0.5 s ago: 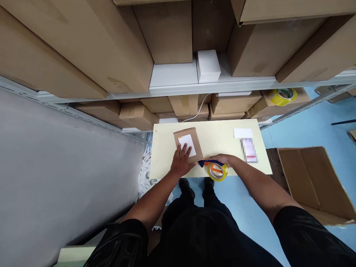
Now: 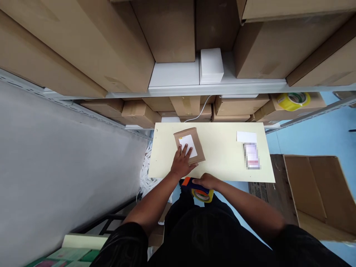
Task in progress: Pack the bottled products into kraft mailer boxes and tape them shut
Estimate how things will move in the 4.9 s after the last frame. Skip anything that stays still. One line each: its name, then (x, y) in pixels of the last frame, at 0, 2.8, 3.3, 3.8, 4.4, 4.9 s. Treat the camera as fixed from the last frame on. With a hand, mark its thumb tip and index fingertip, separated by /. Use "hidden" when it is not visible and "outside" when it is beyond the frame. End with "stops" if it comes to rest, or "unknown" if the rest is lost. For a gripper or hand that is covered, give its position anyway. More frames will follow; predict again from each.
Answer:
kraft mailer box: (190, 145) (198, 147) (196, 147) (192, 148) (188, 147) (188, 147)
orange tape dispenser with tape roll: (199, 191) (232, 163) (232, 163) (228, 159) (226, 162) (226, 162)
left hand: (197, 163)/(192, 147) (175, 153)/(178, 148) (171, 153)/(173, 149) (214, 143)/(216, 141) (242, 139)/(242, 136) (237, 134)/(237, 136)

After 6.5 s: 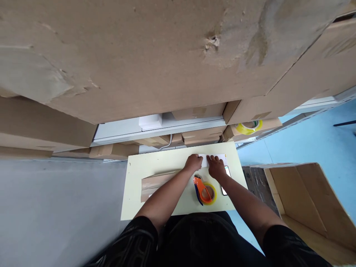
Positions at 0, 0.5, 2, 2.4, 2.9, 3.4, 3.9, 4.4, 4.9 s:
white shipping label: (204, 160) (203, 162) (179, 178) (162, 199) (147, 225) (153, 227) (155, 228) (156, 224) (152, 213)
left hand: (202, 159)/(202, 162) (198, 163)/(200, 167) (169, 201)/(173, 201) (120, 220)/(134, 210) (105, 233)/(116, 226) (115, 236)/(123, 229) (114, 235)/(125, 228) (116, 231)/(127, 225) (122, 232)/(134, 225)
right hand: (212, 166)/(207, 156) (212, 167)/(208, 155) (175, 188)/(178, 186) (148, 217)/(157, 209) (134, 240)/(145, 230) (139, 243)/(149, 233) (144, 240)/(153, 231) (147, 234)/(155, 226) (144, 224)/(152, 212)

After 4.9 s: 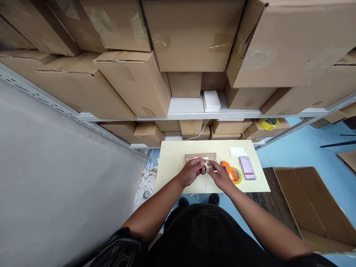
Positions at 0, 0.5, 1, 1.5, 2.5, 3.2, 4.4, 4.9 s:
white shipping label: (206, 168) (203, 171) (199, 171) (197, 170) (206, 157) (205, 162) (195, 169) (192, 165)
label backing paper: hidden hidden hidden hidden hidden hidden (182, 169) (133, 200)
left hand: (205, 161)/(205, 166) (206, 163)/(204, 168) (202, 164)/(201, 169) (199, 165)/(198, 169) (202, 168)/(200, 166) (200, 171)/(200, 172) (178, 174)/(178, 176) (133, 194)/(132, 196)
right hand: (208, 169)/(208, 165) (204, 165)/(204, 170) (200, 168)/(202, 172) (199, 169)/(198, 171) (204, 171)/(200, 165) (203, 176)/(199, 171) (206, 169)/(205, 171) (196, 166)/(197, 168)

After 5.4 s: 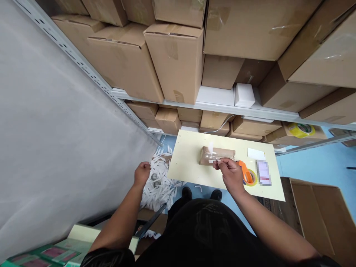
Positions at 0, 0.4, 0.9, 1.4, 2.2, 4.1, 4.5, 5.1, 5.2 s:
kraft mailer box: (217, 156) (217, 156) (217, 156) (217, 156) (217, 156) (218, 154) (222, 149) (354, 187) outside
white shipping label: (212, 154) (212, 151) (215, 161) (221, 158) (219, 155) (218, 154) (221, 148) (349, 184) outside
left hand: (156, 163)/(155, 163) (207, 165)/(209, 170) (209, 147)/(208, 155) (209, 151)/(207, 154) (210, 152)/(210, 156) (203, 156)/(202, 149) (205, 146)/(203, 139) (328, 169)/(321, 162) (355, 179)/(344, 171)
right hand: (219, 161)/(217, 162) (222, 167)/(219, 165) (232, 175)/(229, 174) (238, 165)/(234, 168) (231, 157)/(230, 161) (234, 161)/(231, 158) (242, 160)/(237, 154) outside outside

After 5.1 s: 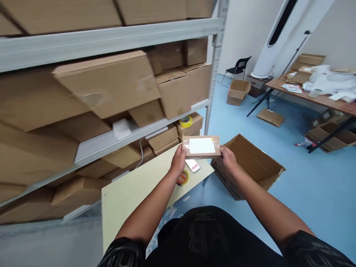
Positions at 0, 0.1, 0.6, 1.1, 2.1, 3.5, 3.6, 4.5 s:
kraft mailer box: (201, 147) (217, 143) (258, 140) (260, 156) hidden hidden hidden hidden
white shipping label: (202, 146) (216, 143) (258, 141) (261, 154) hidden hidden hidden hidden
left hand: (183, 148)/(185, 143) (199, 143)/(200, 139) (243, 132)/(243, 132) (250, 138)/(249, 142) (204, 169)/(206, 171) outside outside unknown
right hand: (227, 147)/(221, 146) (236, 146)/(230, 145) (276, 150)/(271, 150) (283, 161)/(279, 163) (233, 153)/(232, 155) (112, 253)/(117, 250) outside unknown

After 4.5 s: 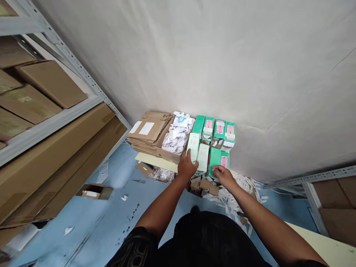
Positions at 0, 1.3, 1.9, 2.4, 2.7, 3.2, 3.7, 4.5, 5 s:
pale green product carton: (193, 146) outside outside outside outside outside outside outside outside
left hand: (198, 161)/(190, 149) outside outside outside outside outside outside outside outside

